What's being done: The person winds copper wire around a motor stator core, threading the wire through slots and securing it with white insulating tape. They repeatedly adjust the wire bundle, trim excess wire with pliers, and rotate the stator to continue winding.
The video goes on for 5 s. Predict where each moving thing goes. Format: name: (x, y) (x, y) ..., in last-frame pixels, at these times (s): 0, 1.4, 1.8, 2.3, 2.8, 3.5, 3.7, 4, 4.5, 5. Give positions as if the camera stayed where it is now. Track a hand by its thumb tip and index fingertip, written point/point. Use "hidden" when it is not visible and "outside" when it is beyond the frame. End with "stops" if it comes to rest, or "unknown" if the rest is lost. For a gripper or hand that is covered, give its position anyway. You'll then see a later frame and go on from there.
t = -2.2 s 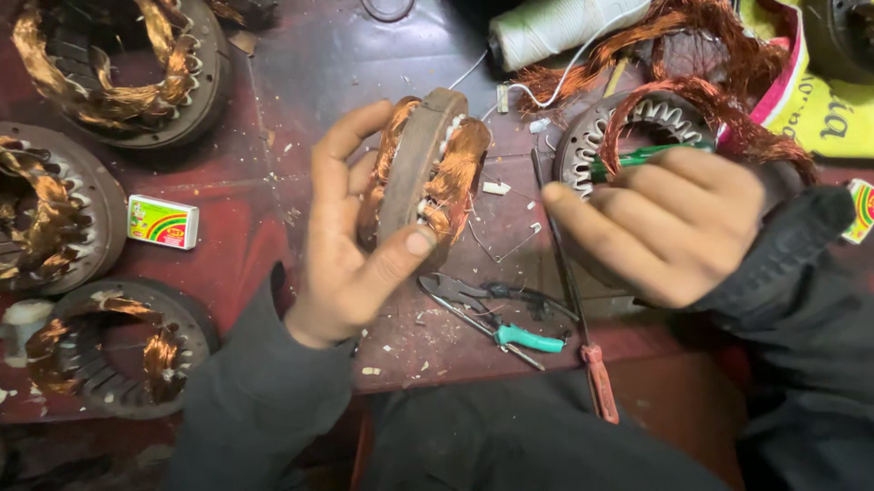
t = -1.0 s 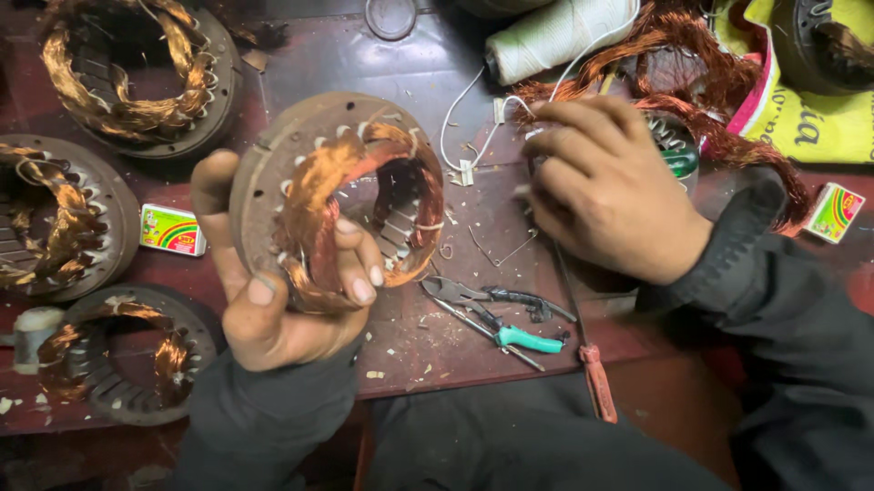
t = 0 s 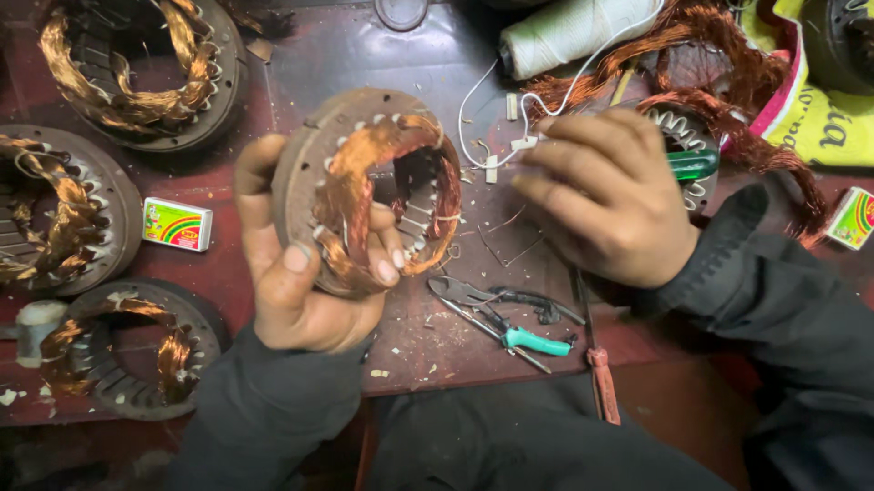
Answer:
copper-wound motor stator: (366, 191) (337, 183) (332, 185) (333, 182) (329, 181) (403, 204) (408, 201) (406, 197) (406, 200) (417, 211)
thin white insulating sleeve: hidden hidden hidden hidden hidden hidden (472, 242) (454, 237) (453, 233) (464, 255)
left hand: (305, 250)/(281, 162) (302, 237)/(254, 149) (292, 229)/(244, 142) (298, 225)/(253, 143) (296, 218)/(246, 143) (346, 224)/(349, 152) (357, 224)/(366, 155) (360, 217)/(371, 156) (365, 217)/(369, 160) (405, 225)/(385, 167)
right hand: (537, 203)/(528, 181) (511, 211)/(496, 190) (532, 230)/(498, 205) (515, 250)/(485, 223) (642, 224)/(645, 192) (540, 217)/(535, 202) (506, 237)/(470, 213) (475, 258)/(454, 228) (475, 241)/(460, 216) (477, 249)/(484, 236)

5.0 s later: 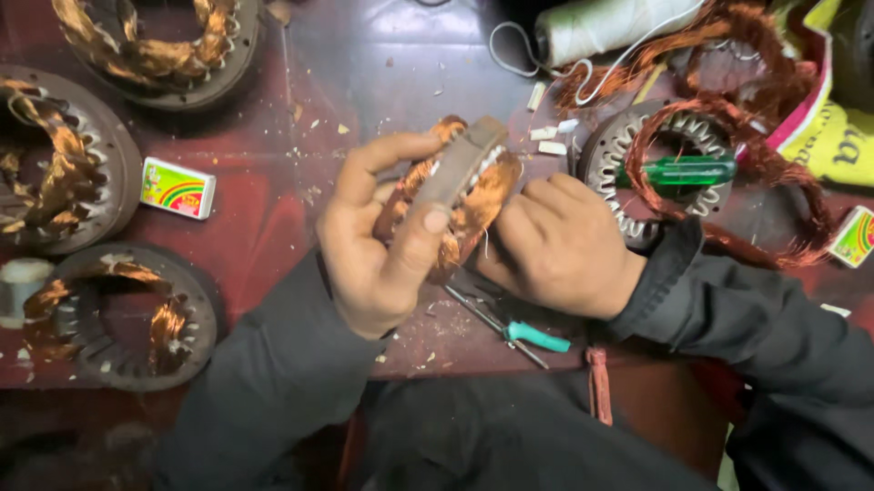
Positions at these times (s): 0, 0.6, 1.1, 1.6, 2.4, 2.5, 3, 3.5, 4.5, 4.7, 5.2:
copper-wound motor stator: (451, 195) (442, 190) (466, 199) (448, 186) (430, 172) (424, 168) (415, 170) (412, 170) (469, 213) (468, 211) (453, 200)
thin white insulating sleeve: (486, 243) (477, 234) (503, 251) (490, 236) (471, 214) (471, 213) (470, 211) (477, 217) (515, 268) (517, 265) (511, 255)
left hand: (438, 209)/(419, 144) (413, 184)/(406, 135) (452, 216)/(439, 156) (429, 196)/(419, 140) (384, 182)/(364, 106) (378, 185)/(352, 100) (347, 160)/(349, 109) (289, 163)/(339, 121) (329, 218)/(409, 152) (321, 218)/(406, 153) (295, 213)/(388, 144)
right hand: (499, 237)/(510, 225) (517, 242)/(514, 229) (529, 222)/(513, 201) (520, 267)/(499, 255) (520, 257)/(525, 239) (514, 263)/(519, 237) (523, 270)/(511, 242) (545, 252)/(505, 215) (633, 166)/(646, 157) (674, 146)/(677, 136) (541, 180)/(556, 159)

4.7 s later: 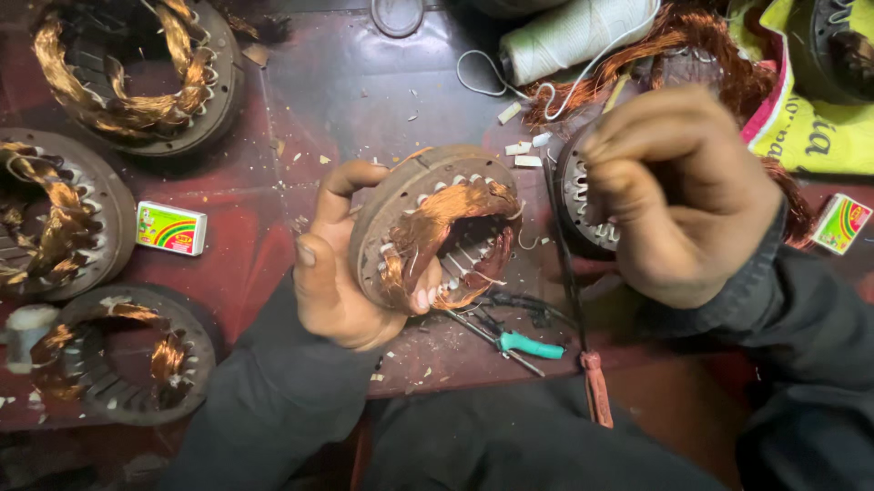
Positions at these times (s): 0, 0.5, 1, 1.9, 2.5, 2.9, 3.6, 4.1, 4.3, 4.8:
copper-wound motor stator: (436, 229) (422, 220) (414, 209) (380, 193) (381, 178) (420, 207) (439, 218) (470, 200) (482, 205) (491, 213)
thin white insulating sleeve: (486, 277) (480, 267) (471, 250) (429, 222) hidden hidden hidden hidden hidden hidden
thin white insulating sleeve: hidden hidden hidden (506, 208) (514, 232) (512, 233) (509, 236) (504, 272) (504, 280) (502, 291)
left hand: (294, 246)/(377, 179) (271, 243)/(360, 172) (257, 247)/(351, 162) (260, 243)/(315, 156) (329, 206)/(316, 124) (393, 231)/(364, 123) (498, 283)/(411, 180) (506, 289)/(489, 264) (507, 301)/(489, 273) (501, 308)/(492, 290)
right hand: (610, 156)/(614, 147) (504, 195)/(516, 174) (559, 181)/(561, 170) (532, 278)/(511, 243) (531, 234)/(533, 223) (519, 219)/(518, 203) (543, 232)/(531, 217) (537, 274)/(526, 259) (531, 277)/(522, 265) (526, 288)/(515, 273)

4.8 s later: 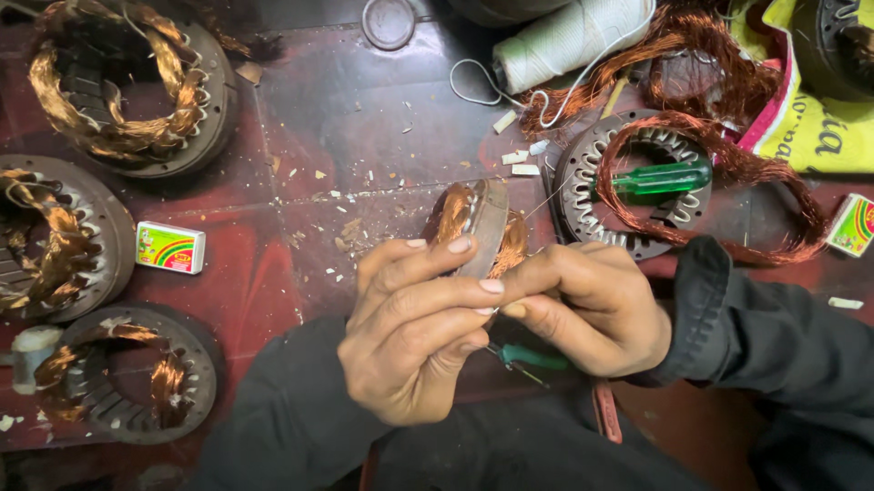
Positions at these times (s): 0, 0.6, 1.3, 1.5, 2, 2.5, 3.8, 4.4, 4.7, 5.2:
copper-wound motor stator: (477, 235) (433, 247) (420, 224) (420, 227) (415, 228) (408, 225) (412, 223) (420, 224) (457, 230) (475, 168)
thin white insulating sleeve: (494, 310) (566, 251) hidden hidden hidden hidden hidden hidden (636, 234) (484, 294)
left hand: (489, 330)/(480, 312) (469, 297)/(419, 221) (415, 259)/(387, 183) (422, 259)/(393, 184) (412, 255)/(386, 185) (408, 253)/(379, 181) (442, 260)/(392, 176) (439, 286)/(407, 179) (467, 298)/(449, 200) (510, 201)/(465, 115)
right hand: (518, 306)/(507, 291) (601, 241)/(601, 221) (513, 238)/(487, 209) (511, 240)/(482, 211) (502, 239)/(486, 217) (485, 236)/(492, 217) (494, 242)/(460, 208) (524, 227)/(524, 211) (651, 273)/(670, 235) (524, 320)/(512, 311)

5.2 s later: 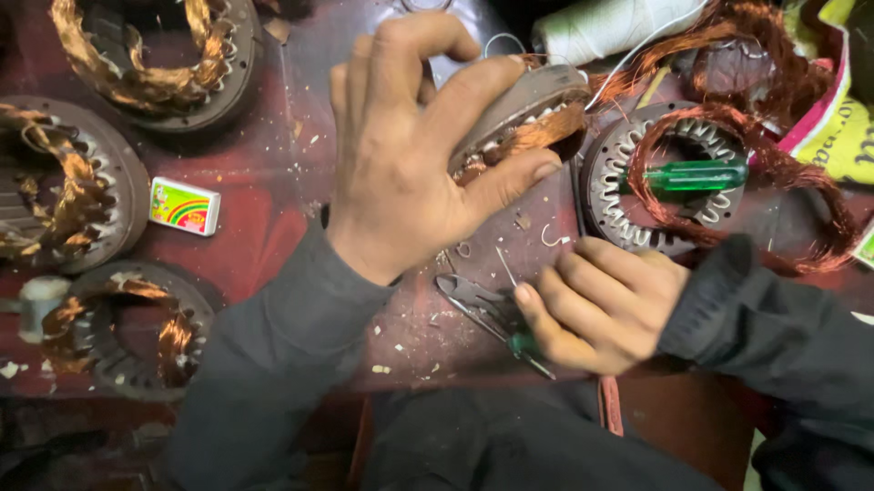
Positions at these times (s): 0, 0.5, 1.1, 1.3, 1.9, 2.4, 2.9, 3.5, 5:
copper-wound motor stator: (516, 125) (509, 139) (465, 110) (470, 109) (445, 94) (459, 101) (474, 99) (471, 109) (461, 110)
left hand: (551, 165)/(511, 63) (502, 198)/(504, 112) (416, 81)/(431, 41) (412, 84)/(431, 46) (342, 51)/(387, 26) (382, 65)/(407, 35) (411, 97)/(433, 40) (411, 95)/(430, 43) (372, 81)/(426, 48)
right hand: (545, 296)/(535, 286) (529, 237)/(515, 216) (542, 291)/(502, 260) (540, 284)/(502, 253) (546, 252)/(521, 216) (531, 237)/(527, 207) (499, 204)/(537, 176) (529, 215)/(539, 217) (542, 252)/(533, 223)

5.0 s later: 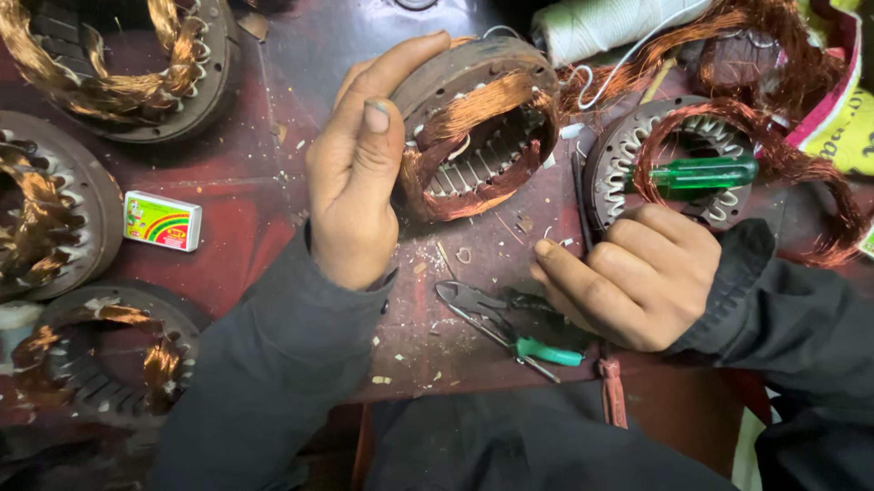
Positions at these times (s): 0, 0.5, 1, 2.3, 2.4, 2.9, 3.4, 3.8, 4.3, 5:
copper-wound motor stator: (472, 130) (474, 133) (472, 132) (508, 164) (515, 159) (520, 160) (519, 163) stops
left hand: (377, 103)/(433, 61) (377, 103)/(432, 62) (374, 104)/(428, 64) (499, 213)/(503, 125) (504, 215)/(510, 123) (511, 218)/(513, 129) (509, 213)/(513, 124) (510, 219)/(515, 136) (517, 217)/(516, 134) (516, 225)/(517, 136)
right hand: (551, 267)/(544, 241) (549, 270)/(540, 243) (499, 268)/(494, 228) (561, 280)/(558, 265) (555, 263)/(566, 255) (536, 242)/(521, 223) (534, 242)/(518, 221) (521, 251)/(512, 223) (521, 234)/(525, 221) (516, 238)/(522, 225)

